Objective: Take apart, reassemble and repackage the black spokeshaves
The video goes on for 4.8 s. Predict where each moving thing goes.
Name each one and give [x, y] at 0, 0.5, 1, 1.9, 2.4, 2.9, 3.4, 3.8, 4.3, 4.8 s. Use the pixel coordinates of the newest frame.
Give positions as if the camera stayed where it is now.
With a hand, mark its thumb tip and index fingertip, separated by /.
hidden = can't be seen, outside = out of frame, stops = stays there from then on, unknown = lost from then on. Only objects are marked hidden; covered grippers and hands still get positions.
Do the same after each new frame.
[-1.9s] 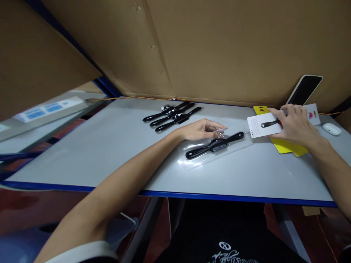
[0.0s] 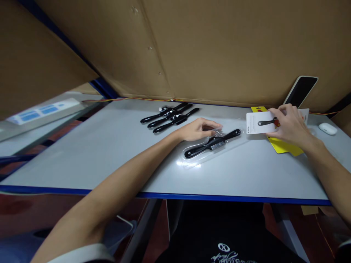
black spokeshave: [214, 143] [214, 144] [213, 145] [213, 148] [215, 152] [215, 152] [213, 152] [215, 152] [212, 157] [190, 165]
clear plastic blister shell: [215, 146] [214, 146] [214, 148] [213, 151] [214, 156] [214, 155] [212, 156] [213, 156] [208, 162] [188, 171]
yellow and white backing card: [278, 121] [277, 123] [277, 126] [274, 132] [259, 138] [260, 140] [261, 140] [258, 139] [250, 146] [235, 156]
left hand: [217, 135]/[223, 130] [216, 134]/[223, 130] [216, 135]/[224, 132] [216, 137]/[223, 134] [222, 142]/[223, 144] [215, 139]/[211, 141] [215, 141]/[203, 142] [219, 141]/[201, 142] [220, 141]/[203, 140] [225, 146]/[206, 145]
right hand: [264, 130]/[267, 111] [263, 133]/[265, 112] [264, 137]/[263, 120] [262, 143]/[258, 126] [250, 151]/[244, 126] [286, 114]/[289, 121] [278, 118]/[280, 122] [276, 116]/[286, 127] [268, 121]/[275, 129] [252, 128]/[257, 136]

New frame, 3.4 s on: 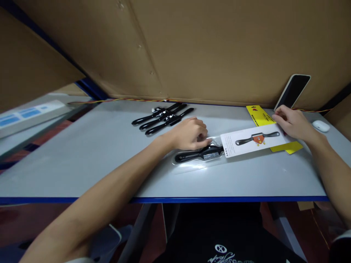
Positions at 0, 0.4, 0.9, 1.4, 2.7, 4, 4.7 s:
black spokeshave: [209, 152] [210, 152] [207, 157] [185, 167] hidden hidden hidden
clear plastic blister shell: [208, 156] [209, 157] [203, 163] [183, 173] hidden hidden hidden
yellow and white backing card: [257, 139] [254, 138] [246, 145] [231, 155] [237, 132] [234, 133] [230, 124]
left hand: [211, 141]/[199, 142] [214, 141]/[196, 143] [216, 141]/[198, 141] [221, 146]/[201, 146] [204, 131]/[205, 128] [209, 133]/[204, 128] [203, 125]/[199, 122]
right hand: [273, 117]/[276, 120] [271, 115]/[281, 125] [264, 119]/[271, 127] [248, 128]/[253, 135] [256, 123]/[255, 126] [260, 135]/[257, 135] [260, 126]/[254, 128]

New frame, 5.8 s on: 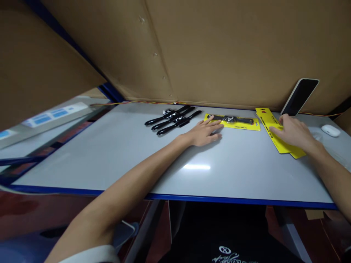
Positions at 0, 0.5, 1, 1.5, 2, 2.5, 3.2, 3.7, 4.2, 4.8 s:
yellow and white backing card: [233, 123] [227, 118] stops
black spokeshave: [182, 122] [182, 122] [180, 121] [200, 141] [244, 145] [243, 144] [245, 145] [248, 150] [233, 145] [244, 132]
clear plastic blister shell: hidden [310, 141] [308, 143] [297, 133] [251, 137] [249, 143] [253, 120] [246, 137] [241, 132] [245, 126]
left hand: [220, 136]/[223, 125] [199, 118]/[200, 111] [192, 119]/[193, 114] [200, 144]/[213, 133] [218, 141]/[222, 131] [220, 136]/[223, 129] [222, 140]/[224, 138] [221, 140]/[215, 144] [218, 127]/[207, 135] [218, 116]/[215, 130]
right hand: [270, 126]/[277, 123] [299, 127]/[305, 124] [294, 132]/[298, 126] [288, 123]/[296, 120] [252, 140]/[253, 133] [255, 154]/[251, 131] [272, 123]/[268, 113] [259, 134]/[252, 129] [258, 138]/[258, 135] [257, 133]/[255, 132]

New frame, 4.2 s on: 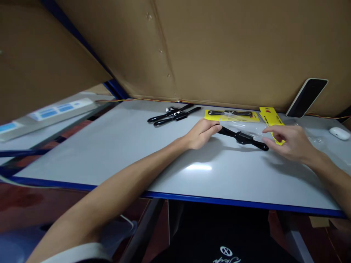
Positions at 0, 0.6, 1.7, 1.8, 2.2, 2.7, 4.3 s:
black spokeshave: [243, 138] [252, 126] [244, 138] [244, 139] [239, 144] [241, 144] [226, 135]
clear plastic blister shell: [245, 131] [250, 125] [244, 139] [243, 140] [238, 148] [241, 148] [226, 134]
yellow and white backing card: [274, 124] [274, 124] [274, 124] [274, 124] [274, 124] [281, 127] [282, 130]
left hand: [222, 126]/[211, 133] [223, 115]/[219, 129] [225, 136]/[227, 130] [224, 137]/[227, 131] [220, 141]/[220, 138] [222, 140]/[220, 139] [213, 133]/[201, 134]
right hand: [264, 138]/[263, 135] [263, 133]/[260, 133] [257, 140]/[255, 135] [257, 142]/[254, 136] [266, 130]/[265, 126] [280, 127]/[274, 118] [276, 133]/[277, 133]

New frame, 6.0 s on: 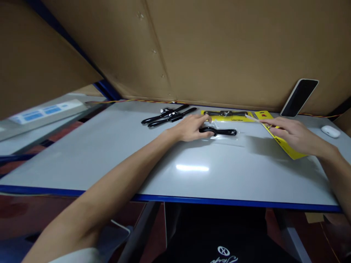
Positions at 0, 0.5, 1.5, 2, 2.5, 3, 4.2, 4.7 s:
black spokeshave: [209, 131] [209, 131] [215, 135] [214, 135] [217, 136] [210, 127] [219, 129] [217, 129]
clear plastic blister shell: [212, 132] [212, 132] [216, 135] [216, 136] [218, 138] [212, 127] [218, 128] [216, 128]
yellow and white backing card: [274, 128] [279, 133] [283, 138] [281, 139] [263, 140] [252, 123] [262, 127] [255, 128]
left hand: [214, 133]/[211, 123] [215, 134]/[211, 123] [219, 135]/[216, 125] [218, 136]/[215, 126] [221, 135]/[218, 127] [212, 124]/[209, 115] [194, 125]/[181, 130] [195, 127]/[182, 131]
right hand: [269, 129]/[259, 123] [260, 143]/[255, 122] [267, 148]/[263, 131] [266, 148]/[260, 130] [249, 149]/[244, 125] [278, 136]/[279, 113] [282, 121]/[286, 115] [278, 119]/[284, 125]

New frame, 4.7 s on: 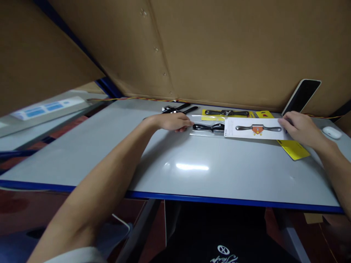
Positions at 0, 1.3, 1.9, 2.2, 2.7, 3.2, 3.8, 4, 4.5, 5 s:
black spokeshave: [218, 129] [209, 128] [205, 128] hidden hidden hidden hidden [233, 120] [228, 126] [228, 125]
clear plastic blister shell: [217, 127] [209, 128] [203, 130] hidden hidden hidden hidden [233, 120] [229, 127] [229, 127]
yellow and white backing card: [257, 129] [247, 132] [240, 132] [237, 133] [237, 137] [234, 137] [233, 123] [233, 122] [231, 130] [231, 129]
left hand: [196, 126]/[183, 130] [200, 121]/[194, 129] [206, 123]/[199, 131] [207, 124]/[200, 132] [210, 127]/[199, 133] [207, 119]/[201, 126] [206, 111]/[203, 120] [204, 111]/[205, 121] [212, 135]/[206, 130] [210, 121]/[206, 124]
right hand: [280, 120]/[286, 126] [269, 127]/[269, 129] [268, 134]/[262, 124] [264, 138]/[256, 125] [263, 138]/[256, 133] [260, 139]/[257, 136] [263, 128]/[259, 126] [265, 128]/[257, 128] [256, 138]/[249, 134] [272, 125]/[268, 121]

